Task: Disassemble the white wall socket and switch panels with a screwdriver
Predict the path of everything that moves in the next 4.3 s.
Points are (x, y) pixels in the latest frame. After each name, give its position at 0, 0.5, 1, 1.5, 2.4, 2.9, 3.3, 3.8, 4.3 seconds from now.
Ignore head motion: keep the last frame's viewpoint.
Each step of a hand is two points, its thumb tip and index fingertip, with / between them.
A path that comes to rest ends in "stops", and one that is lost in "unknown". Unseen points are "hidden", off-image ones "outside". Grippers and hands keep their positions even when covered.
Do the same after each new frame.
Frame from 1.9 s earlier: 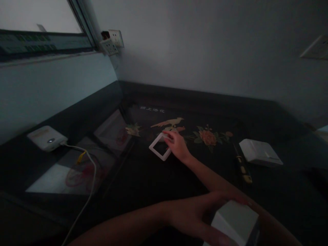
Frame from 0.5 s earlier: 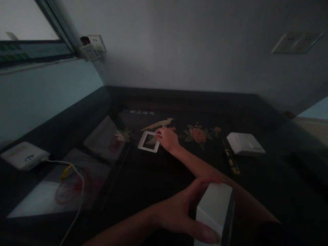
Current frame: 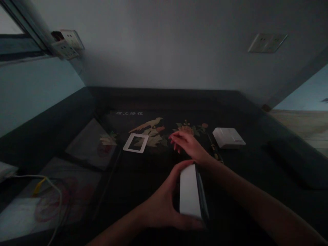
white five-hole socket box: (193, 194) (191, 180) (193, 183) (191, 182) (194, 179) (194, 179) (189, 178) stops
yellow and black screwdriver: (215, 151) (215, 151) (215, 151) (215, 151) (214, 149) (240, 128) (228, 150) (227, 154) (225, 152)
left hand: (200, 238)/(193, 163) (193, 203)/(182, 156) (190, 201)/(184, 163) (183, 200)/(182, 160) (183, 161)/(186, 160) (183, 161)/(189, 161) (178, 160)/(186, 162) stops
right hand: (170, 137)/(168, 139) (200, 174)/(188, 173) (202, 181)/(197, 164) (197, 181)/(196, 165) (217, 157)/(212, 151) (257, 117)/(259, 116) (220, 148)/(230, 142) (213, 151)/(225, 148) (212, 149)/(224, 146)

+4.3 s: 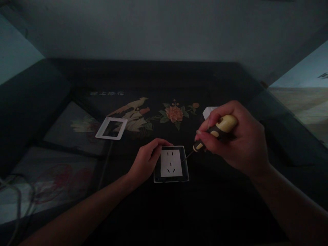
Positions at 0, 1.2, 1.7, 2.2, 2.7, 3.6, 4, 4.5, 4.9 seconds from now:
yellow and black screwdriver: (210, 136) (193, 132) (199, 137) (194, 135) (195, 136) (195, 130) (195, 130) (191, 131) (191, 133)
right hand: (193, 133)/(209, 128) (176, 139)/(187, 129) (184, 144)/(179, 125) (184, 143)/(183, 129) (191, 141)/(179, 119) (194, 133)/(178, 111) (188, 131)/(180, 111) (192, 132)/(176, 116) (193, 134)/(174, 117)

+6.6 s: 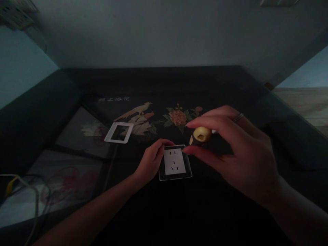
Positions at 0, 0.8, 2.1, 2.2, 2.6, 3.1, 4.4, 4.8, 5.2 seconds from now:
right hand: (184, 143)/(184, 126) (191, 141)/(180, 123) (189, 143)/(183, 129) (192, 137)/(183, 127) (191, 138)/(181, 120) (193, 137)/(185, 125) (198, 140)/(185, 129) (197, 141)/(188, 131) (193, 142)/(184, 130)

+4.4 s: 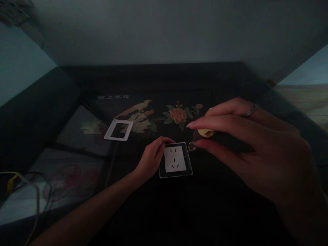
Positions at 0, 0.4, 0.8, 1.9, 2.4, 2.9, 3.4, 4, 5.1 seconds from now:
white five-hole socket box: (175, 160) (175, 160) (175, 160) (175, 160) (175, 160) (175, 159) (175, 159) (176, 160) (184, 163)
yellow and black screwdriver: (200, 137) (199, 137) (200, 136) (202, 137) (203, 141) (205, 141) (203, 136) (201, 148) (204, 146)
left hand: (164, 143)/(173, 144) (165, 144)/(173, 144) (165, 144)/(173, 144) (165, 143)/(173, 144) (165, 143)/(173, 144) (164, 143)/(173, 144) (165, 143)/(173, 144) (164, 144)/(174, 144) (183, 156)/(185, 154)
right hand: (200, 136)/(187, 125) (200, 138)/(190, 128) (196, 139)/(186, 126) (205, 142)/(187, 122) (200, 147)/(191, 133) (201, 148)/(192, 137) (202, 143)/(192, 133) (204, 154)/(188, 149) (216, 144)/(191, 143)

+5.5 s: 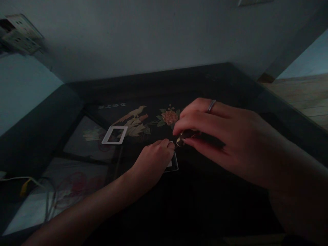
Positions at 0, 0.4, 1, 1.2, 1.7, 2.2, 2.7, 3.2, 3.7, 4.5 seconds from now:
white five-hole socket box: (170, 160) (161, 158) stops
yellow and black screwdriver: (184, 137) (200, 125) (203, 120) (205, 117) (209, 112) (188, 121) (170, 122) (159, 135) (146, 136) (147, 124)
left hand: (167, 151)/(170, 153) (168, 152)/(170, 153) (169, 153)/(172, 153) (169, 153)/(173, 153) (161, 145)/(168, 142) (105, 148)/(106, 146) (107, 147)/(109, 144) (164, 155)/(167, 122) (148, 147)/(154, 117) (143, 154)/(145, 144)
right hand: (190, 135)/(172, 137) (203, 125)/(192, 126) (205, 121)/(195, 121) (208, 115)/(198, 117) (210, 111)/(204, 108) (188, 121)/(181, 117) (168, 128)/(171, 101) (154, 148)/(145, 131) (145, 155)/(135, 130) (147, 118)/(148, 109)

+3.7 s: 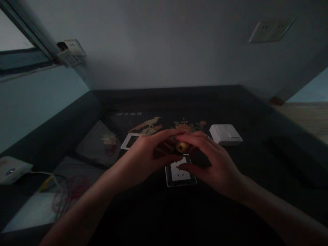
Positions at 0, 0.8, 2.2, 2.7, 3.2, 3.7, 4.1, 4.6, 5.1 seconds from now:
yellow and black screwdriver: (180, 148) (185, 137) (164, 140) (165, 139) (167, 141) (167, 145) (168, 141) (170, 146) (165, 144)
left hand: (179, 158)/(187, 131) (163, 164)/(166, 154) (174, 145)/(171, 133) (173, 145)/(171, 134) (174, 149)/(176, 134) (172, 150)/(176, 138) (170, 148)/(178, 127) (172, 152)/(182, 139) (168, 149)/(177, 133)
right hand: (178, 165)/(174, 141) (187, 132)/(186, 125) (183, 185)/(175, 160) stops

